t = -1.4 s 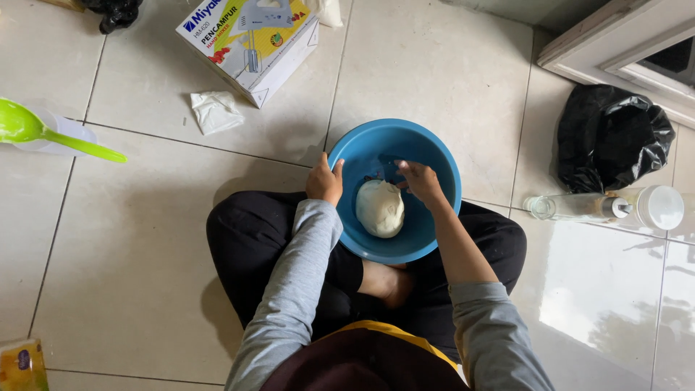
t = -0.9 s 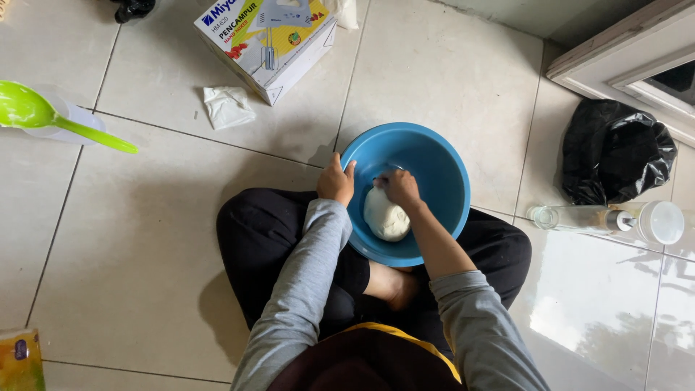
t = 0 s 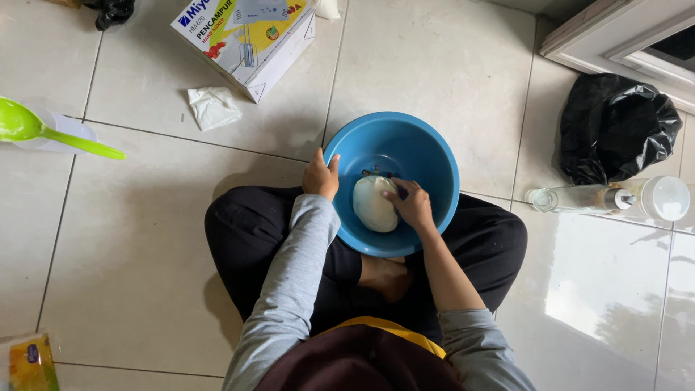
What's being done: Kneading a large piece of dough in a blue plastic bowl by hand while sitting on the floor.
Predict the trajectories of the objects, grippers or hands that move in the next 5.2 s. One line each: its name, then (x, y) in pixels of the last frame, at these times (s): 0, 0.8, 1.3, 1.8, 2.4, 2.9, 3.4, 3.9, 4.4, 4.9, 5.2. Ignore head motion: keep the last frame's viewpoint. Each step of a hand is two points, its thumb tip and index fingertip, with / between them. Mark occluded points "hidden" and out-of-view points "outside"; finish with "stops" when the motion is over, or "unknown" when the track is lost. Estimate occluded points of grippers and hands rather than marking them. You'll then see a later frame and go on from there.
ball of white dough: (376, 203) (375, 202) (370, 206) (381, 208) (387, 220) (388, 173) (359, 190) (363, 186) (359, 185) (359, 189) (362, 201)
left hand: (336, 155)/(318, 151) (335, 156)/(316, 153) (336, 157)/(316, 154) (337, 157)/(317, 154) (331, 168)/(316, 155) (331, 167)/(317, 155) (332, 173)/(317, 161) (333, 167)/(319, 157) stops
right hand: (387, 189)/(395, 178) (361, 196)/(365, 178) (350, 181)/(368, 176) (377, 173)/(370, 181) (401, 184)/(398, 185) (433, 147)/(439, 139) (378, 168)/(381, 163) (423, 166)/(406, 163) (360, 177)/(382, 174) (355, 187)/(374, 179) (363, 202)/(374, 194)

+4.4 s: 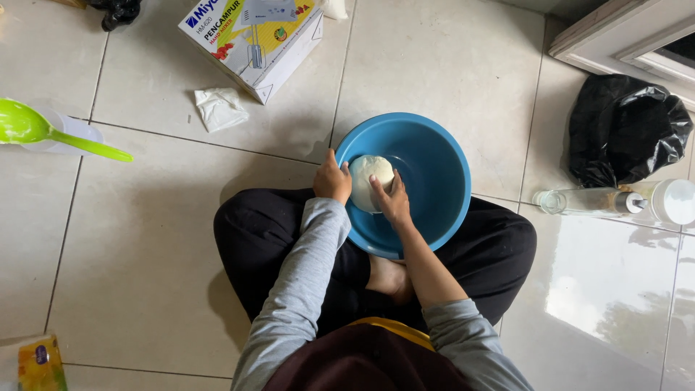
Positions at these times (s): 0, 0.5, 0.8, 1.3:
ball of white dough: (370, 182) (371, 187) (373, 199) (423, 175)
right hand: (372, 174)/(394, 171) (366, 185)/(385, 176) (375, 199)/(386, 191) (410, 188)/(427, 174)

